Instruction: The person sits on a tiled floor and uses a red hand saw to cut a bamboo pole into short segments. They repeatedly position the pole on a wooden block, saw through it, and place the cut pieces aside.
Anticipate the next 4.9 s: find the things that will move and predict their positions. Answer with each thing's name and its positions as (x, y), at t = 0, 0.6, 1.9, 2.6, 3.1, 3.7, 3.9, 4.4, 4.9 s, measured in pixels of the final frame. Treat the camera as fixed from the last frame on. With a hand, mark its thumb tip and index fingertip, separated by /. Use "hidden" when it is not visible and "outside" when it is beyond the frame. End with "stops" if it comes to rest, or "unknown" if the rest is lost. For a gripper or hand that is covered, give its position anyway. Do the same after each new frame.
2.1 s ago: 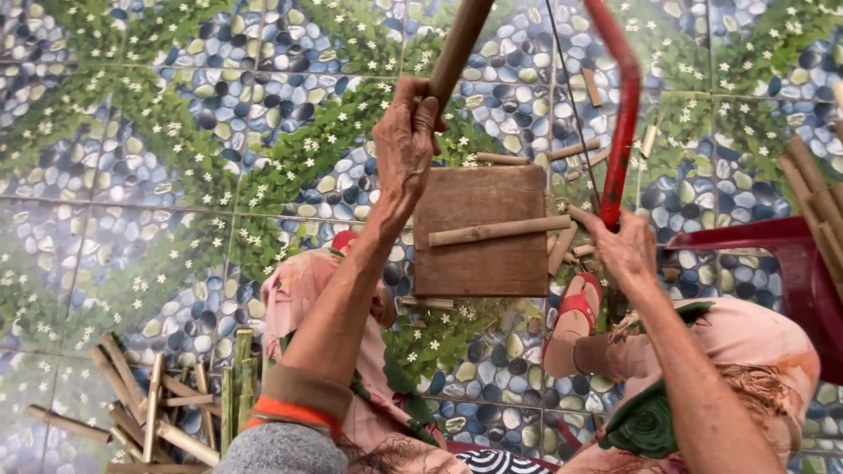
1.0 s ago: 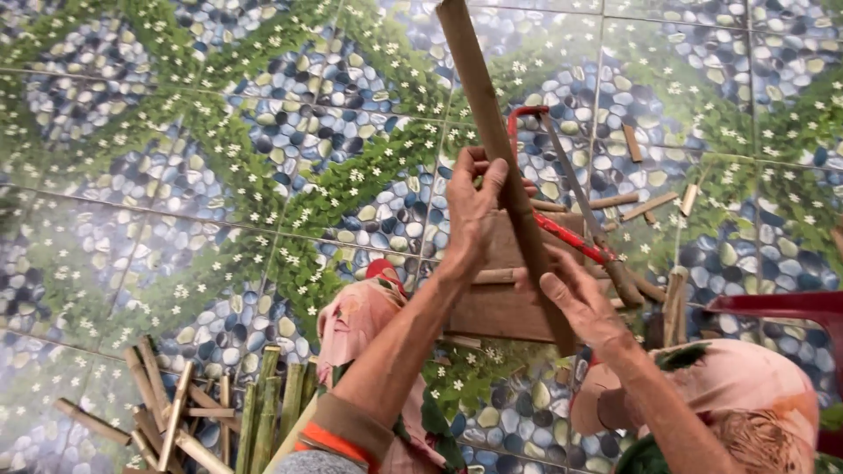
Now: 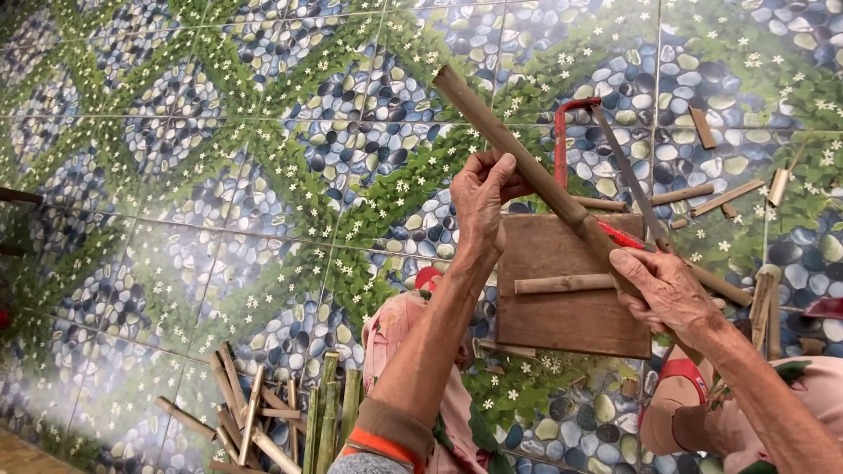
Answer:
long bamboo pole: (569, 211) (572, 221) (582, 202) (516, 191) (531, 161) (564, 214) (563, 134) (560, 211) (585, 247)
short bamboo piece: (573, 283) (573, 283) (573, 283) (594, 289) (622, 215) (647, 206) (650, 203) (633, 243) (606, 233)
left hand: (511, 158)/(506, 163) (504, 156)/(501, 161) (588, 191)/(590, 185) (519, 161)/(521, 159) (534, 186)/(531, 143) (586, 195)/(605, 190) (578, 191)/(604, 145) (560, 158)/(570, 136) (597, 197)/(608, 192)
right hand: (615, 256)/(621, 288) (641, 241)/(594, 279) (587, 219)/(580, 236) (581, 301)/(577, 285) (588, 229)/(609, 223) (635, 209)/(654, 202) (634, 212)/(662, 198) (628, 209)/(620, 209) (619, 204)/(622, 198)

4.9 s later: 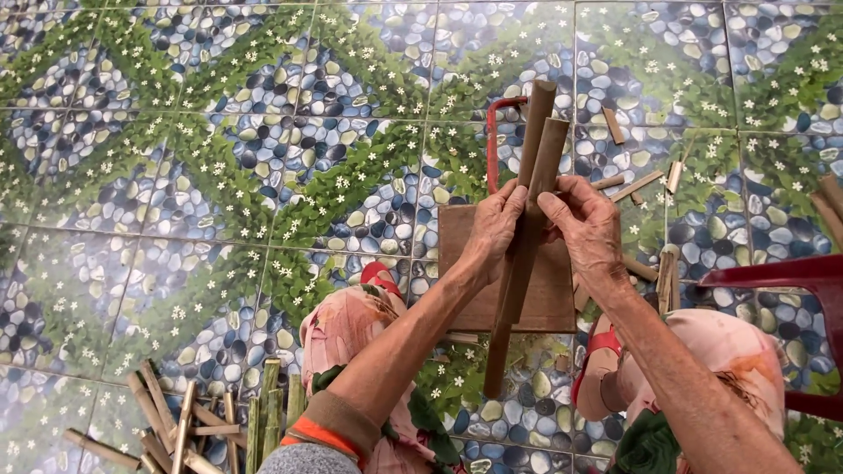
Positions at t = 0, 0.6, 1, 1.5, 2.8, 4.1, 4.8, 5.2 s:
long bamboo pole: (516, 237) (512, 255) (513, 257) (512, 261) (530, 277) (533, 228) (517, 258) (518, 266)
short bamboo piece: (532, 221) (541, 222) (537, 225) (542, 193) (579, 208) (564, 199) stops
left hand: (524, 189)/(534, 184) (533, 193)/(550, 202) (533, 197)/(546, 223) (561, 216)/(546, 220) (578, 247)/(569, 250) (556, 238)/(540, 226) (548, 207)/(554, 228) (562, 240)/(559, 234)
right hand: (542, 194)/(545, 188) (551, 192)/(557, 188) (550, 193)/(559, 189) (544, 192)/(553, 188) (617, 153)/(586, 157) (591, 165)/(587, 165) (573, 173)/(577, 160) (567, 175)/(576, 159)

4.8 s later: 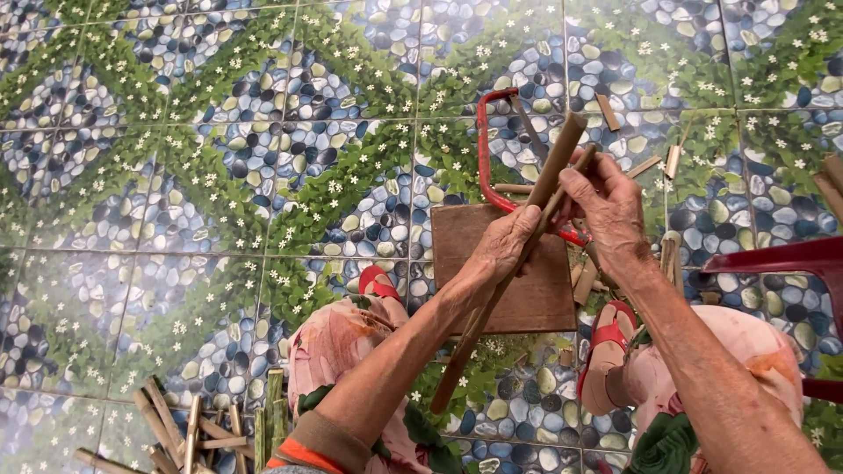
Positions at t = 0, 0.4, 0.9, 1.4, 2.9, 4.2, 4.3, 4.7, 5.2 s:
long bamboo pole: (510, 261) (510, 270) (520, 279) (546, 259) (529, 255) (527, 286) (525, 287) (527, 287) (525, 262)
short bamboo piece: (556, 204) (553, 202) (562, 200) (587, 193) (582, 202) (577, 220) (576, 221) (575, 219) (569, 201)
left hand: (538, 208)/(546, 228) (555, 240)/(551, 234) (565, 236)/(557, 237) (566, 239)/(572, 241) (561, 251)/(557, 233) (563, 274)/(558, 261) (563, 273)/(556, 260) (564, 269)/(558, 255) (562, 252)/(560, 241)
right hand: (562, 171)/(566, 158) (556, 174)/(565, 156) (575, 166)/(574, 159) (606, 153)/(605, 149) (646, 134)/(596, 147) (623, 152)/(584, 159) (622, 154)/(583, 160) (624, 150)/(582, 158) (648, 147)/(580, 141)

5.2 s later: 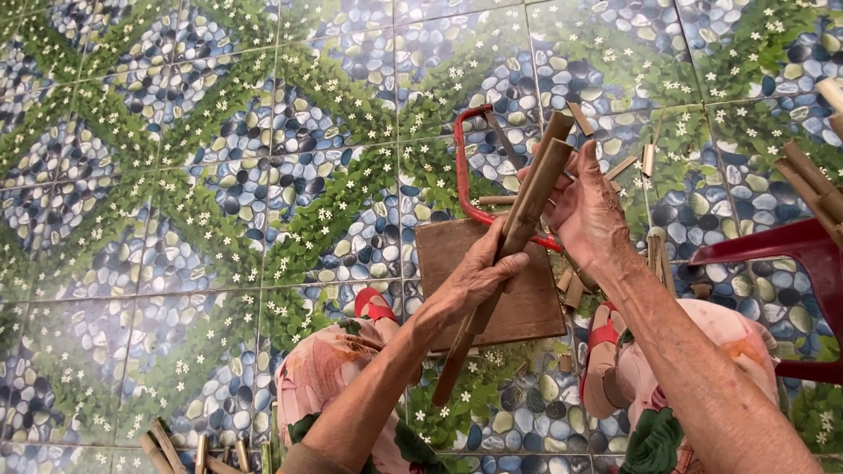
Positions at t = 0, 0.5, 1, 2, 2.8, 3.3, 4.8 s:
long bamboo pole: (498, 266) (415, 221) (398, 221) (496, 256) (495, 264) (496, 258) (499, 244)
short bamboo piece: (533, 204) (398, 194) (393, 212) (527, 201) (520, 223) (521, 219) (546, 184)
left hand: (531, 253)/(529, 243) (402, 174)/(402, 156) (373, 172)/(366, 161) (530, 241)/(526, 231) (530, 248)/(530, 236) (533, 245)/(528, 234) (519, 247)/(506, 220)
right hand: (598, 146)/(539, 146) (512, 196)/(490, 196) (450, 248)/(438, 245) (519, 184)/(510, 165) (516, 192)/(517, 185) (516, 186)/(518, 179) (531, 182)/(536, 174)

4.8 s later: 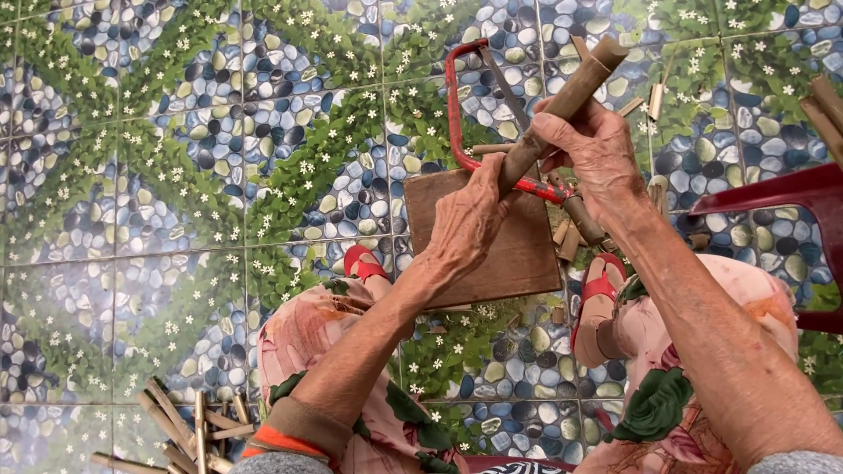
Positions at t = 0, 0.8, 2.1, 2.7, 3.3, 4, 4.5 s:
long bamboo pole: (495, 191) (490, 181) (480, 173) (475, 181) (481, 177) (475, 174) (471, 178)
short bamboo piece: (551, 121) (556, 120) (550, 134) (538, 151) (552, 133) (548, 138) (536, 142)
left hand: (518, 194)/(504, 164) (512, 186)/(506, 149) (468, 182)/(491, 152) (480, 169)/(492, 156) (466, 172)/(485, 157) (481, 167)/(495, 137) (489, 162)/(498, 138)
right hand: (533, 117)/(539, 109) (548, 112)/(540, 101) (603, 79)/(575, 89) (583, 113)/(560, 103) (512, 155)/(504, 142) (518, 144)/(521, 141) (528, 144)/(525, 137)

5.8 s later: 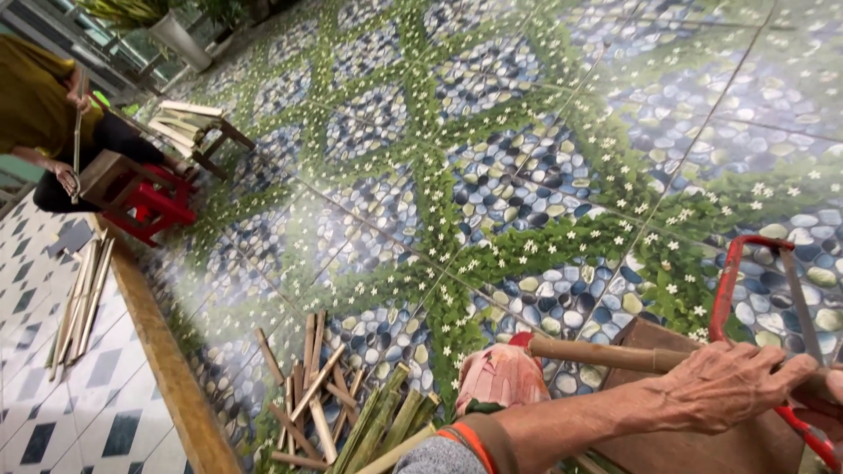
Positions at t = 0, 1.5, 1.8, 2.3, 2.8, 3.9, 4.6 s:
long bamboo pole: (698, 365) (766, 397) (779, 391) (773, 396) (778, 413) (797, 415) (785, 399)
short bamboo piece: (817, 388) outside outside outside outside outside outside
left hand: (782, 381)/(800, 366) (778, 429)/(790, 389) (759, 406)/(783, 379) (775, 414)/(787, 383) (794, 426)/(797, 401) (804, 449)/(805, 382) (781, 425)/(776, 390)
right hand: (829, 384)/(820, 365) (822, 380)/(832, 375) (818, 374)/(832, 369) outside outside outside outside

